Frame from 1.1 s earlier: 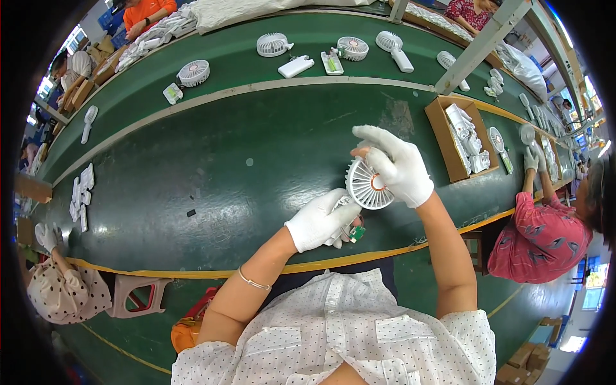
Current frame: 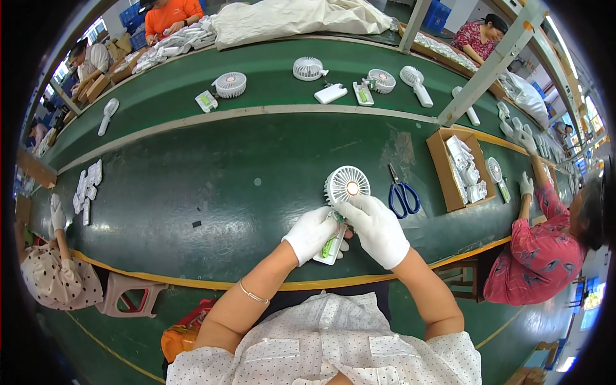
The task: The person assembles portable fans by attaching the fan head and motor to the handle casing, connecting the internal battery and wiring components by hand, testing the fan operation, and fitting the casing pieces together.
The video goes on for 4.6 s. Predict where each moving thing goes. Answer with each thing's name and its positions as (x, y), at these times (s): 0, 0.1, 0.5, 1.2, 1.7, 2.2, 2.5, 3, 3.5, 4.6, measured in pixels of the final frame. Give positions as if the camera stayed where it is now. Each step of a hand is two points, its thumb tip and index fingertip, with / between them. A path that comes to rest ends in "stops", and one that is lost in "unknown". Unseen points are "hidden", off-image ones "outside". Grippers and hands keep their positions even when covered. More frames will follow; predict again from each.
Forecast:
white portable fan with green battery: (344, 196) (345, 194) (334, 191) (336, 191) (335, 190) (336, 193) (337, 192) (305, 176) (313, 179) (309, 180)
left hand: (341, 219)/(348, 222) (341, 216)/(347, 220) (336, 202)/(344, 212) (330, 200)/(343, 211) (329, 203)/(341, 210) (324, 207)/(337, 210) (330, 203)/(343, 210) (315, 191)/(325, 187) (324, 197)/(332, 195) (327, 208)/(328, 197)
right hand: (354, 221)/(342, 208) (355, 221)/(344, 207) (351, 217)/(343, 204) (349, 217)/(342, 205) (346, 216)/(335, 205) (340, 226)/(329, 215) (339, 224)/(332, 213) (325, 231)/(328, 203) (332, 217)/(337, 208) (347, 212)/(347, 199)

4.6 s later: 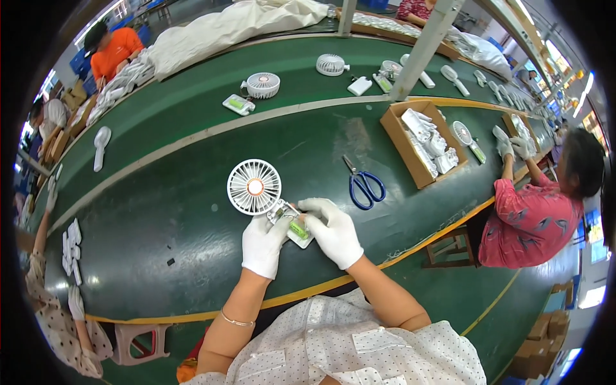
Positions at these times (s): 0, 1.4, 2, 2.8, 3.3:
white portable fan with green battery: (262, 195) (249, 189) (257, 184) (279, 196) (268, 190)
white plastic handle cover: hidden (315, 222) (284, 211) (294, 232) (286, 230)
left hand: (286, 219)/(286, 207) (270, 211)/(269, 201) (276, 213)/(274, 197) (284, 219)/(291, 203) (281, 223)/(283, 199)
right hand: (307, 218)/(305, 205) (330, 235)/(322, 211) (295, 229)/(287, 200) (295, 245)/(292, 243) (289, 239)/(285, 248)

